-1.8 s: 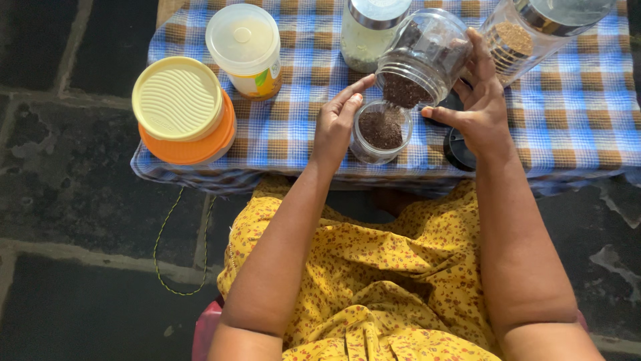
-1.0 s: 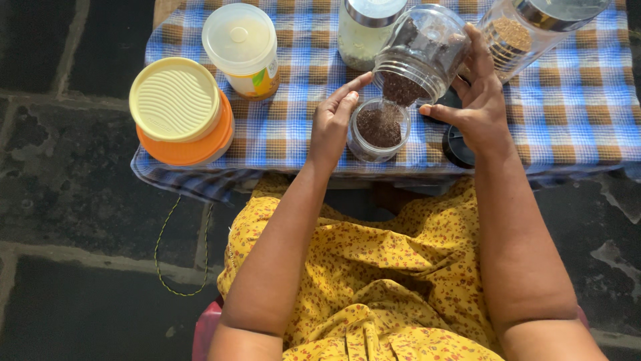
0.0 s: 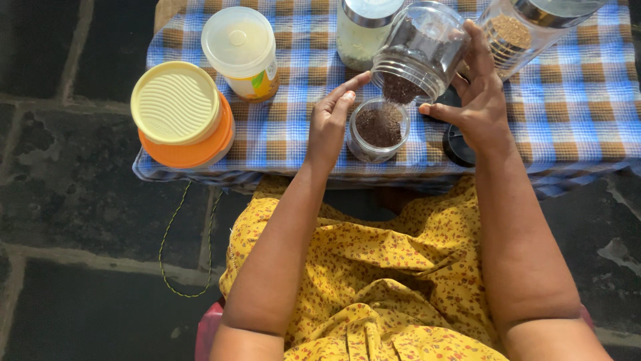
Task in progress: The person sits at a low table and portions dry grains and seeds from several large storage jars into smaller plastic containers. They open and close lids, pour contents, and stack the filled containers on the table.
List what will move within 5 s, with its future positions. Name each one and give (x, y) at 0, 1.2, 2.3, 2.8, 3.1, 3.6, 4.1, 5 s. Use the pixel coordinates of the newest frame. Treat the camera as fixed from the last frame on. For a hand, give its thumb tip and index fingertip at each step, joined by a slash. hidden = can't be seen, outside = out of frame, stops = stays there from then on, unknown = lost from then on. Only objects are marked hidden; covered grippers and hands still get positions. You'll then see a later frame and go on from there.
clear plastic jar: (419, 52) (419, 49) (415, 55) (412, 57) (410, 62) (405, 68) (397, 76) (389, 105)
left hand: (349, 94)/(368, 75) (349, 93)/(367, 75) (345, 91)/(364, 82) (346, 90)/(364, 82) (348, 93)/(363, 85) (351, 91)/(360, 90) (349, 88)/(352, 96) (352, 84)/(356, 73)
right hand: (421, 115)/(469, 32) (417, 115)/(471, 31) (416, 118)/(469, 35) (415, 116)/(467, 36) (412, 116)/(459, 40) (411, 119)/(454, 42) (410, 120)/(434, 45) (401, 147)/(409, 74)

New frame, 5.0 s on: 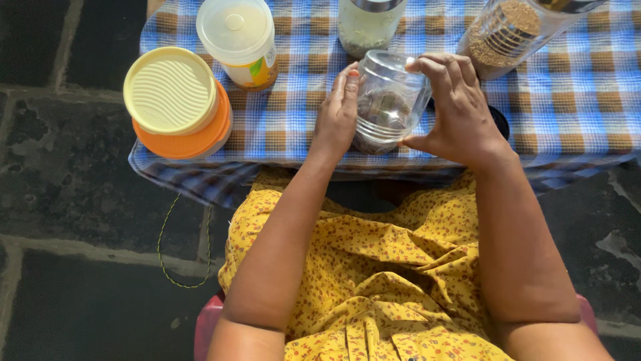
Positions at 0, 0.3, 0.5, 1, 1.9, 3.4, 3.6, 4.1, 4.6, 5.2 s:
clear plastic jar: (391, 96) (396, 91) (395, 90) (436, 47) (422, 53) (381, 75) stops
small clear plastic container: (378, 133) (378, 133) (378, 133) (378, 133) (381, 120) (345, 127) (346, 127) (349, 126) (353, 128) (347, 124)
left hand: (353, 74)/(357, 63) (354, 73)/(356, 61) (353, 74)/(356, 62) (357, 84)/(351, 75) (361, 110)/(348, 98) (325, 110)/(321, 103) (326, 110)/(321, 104) stops
right hand: (403, 140)/(412, 63) (404, 134)/(422, 57) (401, 136)/(422, 58) (432, 89)/(480, 25) (424, 81)/(472, 24) (357, 119)/(355, 113) (368, 109)/(364, 109) (427, 154)/(419, 156) (413, 114)/(420, 82) (438, 117)/(443, 101)

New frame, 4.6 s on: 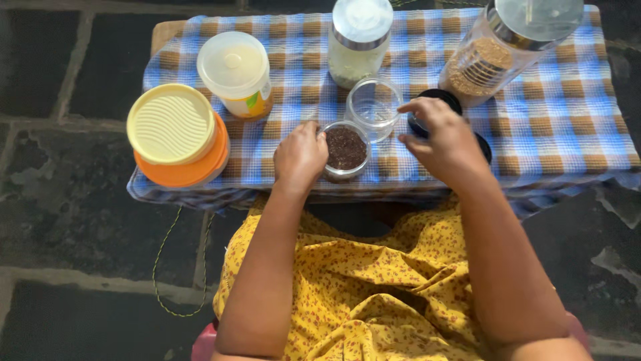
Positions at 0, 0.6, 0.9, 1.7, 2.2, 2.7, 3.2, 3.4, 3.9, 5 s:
small clear plastic container: (344, 151) (338, 148) (338, 148) (336, 161) stops
black plastic lid: (435, 105) (425, 107) (425, 98) (344, 118) (341, 139) (339, 142) stops
left hand: (324, 133)/(315, 127) (322, 135)/(312, 126) (322, 129)/(309, 112) (322, 114)/(318, 105) (324, 124)/(317, 119) (325, 125)/(315, 118) (340, 181)/(311, 98) (337, 182)/(313, 98) (318, 168)/(316, 97) (327, 169)/(314, 95)
right hand: (398, 137)/(403, 108) (425, 137)/(429, 122) (441, 95)/(440, 92) (382, 123)/(371, 128) (374, 133)/(367, 118) (373, 148)/(353, 123) (379, 148)/(363, 102) (391, 151)/(373, 107) (381, 168)/(368, 117) (376, 156)/(365, 111)

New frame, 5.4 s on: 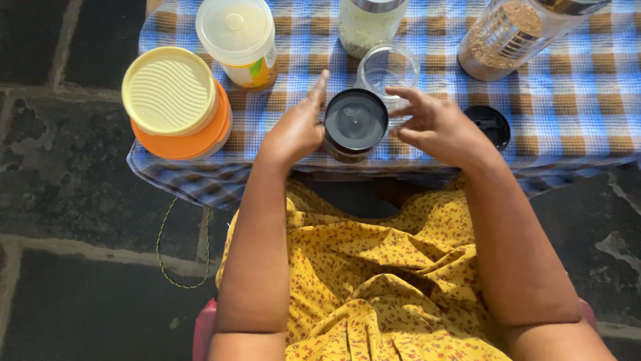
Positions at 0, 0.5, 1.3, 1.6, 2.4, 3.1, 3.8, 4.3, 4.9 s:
clear plastic jar: (388, 72) (388, 72) (388, 72) (388, 72) (394, 102) (399, 111) (399, 111) (400, 109) (348, 115)
small clear plastic container: (353, 140) (352, 139) (345, 136) (351, 130) (307, 72) (307, 77) stops
black plastic lid: (356, 119) (355, 117) (347, 120) (352, 111) (305, 50) (308, 55) stops
tall frosted jar of green peas: (370, 27) (370, 27) (370, 27) (370, 27) (370, 27) (370, 27) outside (504, 87) (426, 108)
round steel lid: (377, 3) (377, 3) (377, 3) (377, 3) (377, 3) (377, 3) outside (543, 40) (423, 79)
left hand: (327, 131)/(320, 69) (349, 156)/(337, 82) (334, 166)/(323, 77) (349, 154)/(334, 73) (323, 79)/(266, 39) (382, 98)/(352, 50) (372, 86)/(344, 46) (397, 131)/(385, 114) (379, 131)/(353, 74)
right hand: (397, 130)/(388, 88) (367, 157)/(370, 86) (338, 160)/(373, 92) (372, 110)/(398, 78) (402, 121)/(410, 115) (392, 56)/outside (433, 26)/outside (503, 112)/(555, 47) (420, 138)/(453, 62)

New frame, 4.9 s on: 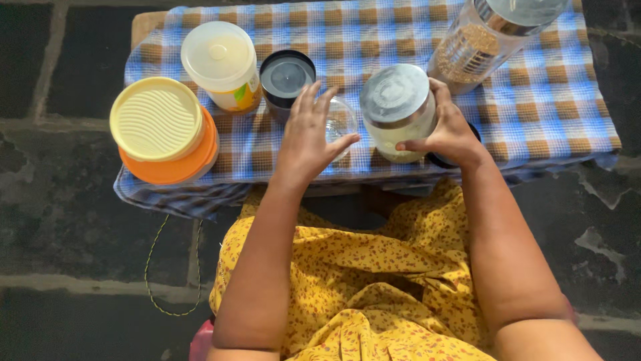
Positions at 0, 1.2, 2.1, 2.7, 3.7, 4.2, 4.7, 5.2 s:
tall frosted jar of green peas: (401, 120) (405, 134) (399, 144) (386, 144) (389, 138) (389, 140) (385, 138) (399, 128)
round steel lid: (396, 94) (396, 120) (383, 133) (368, 123) (369, 128) (372, 131) (368, 117) (242, 96)
left hand: (359, 143)/(332, 92) (414, 154)/(375, 89) (412, 158)/(385, 96) (410, 137)/(352, 94) (399, 172)/(378, 65) (391, 179)/(385, 79) (391, 151)/(354, 82) (207, 77)/(235, 72)
right hand: (398, 148)/(422, 78) (408, 168)/(407, 94) (389, 176)/(396, 102) (369, 174)/(393, 107) (380, 175)/(396, 97) (380, 178)/(392, 99) (383, 177)/(394, 96) (409, 166)/(421, 87)

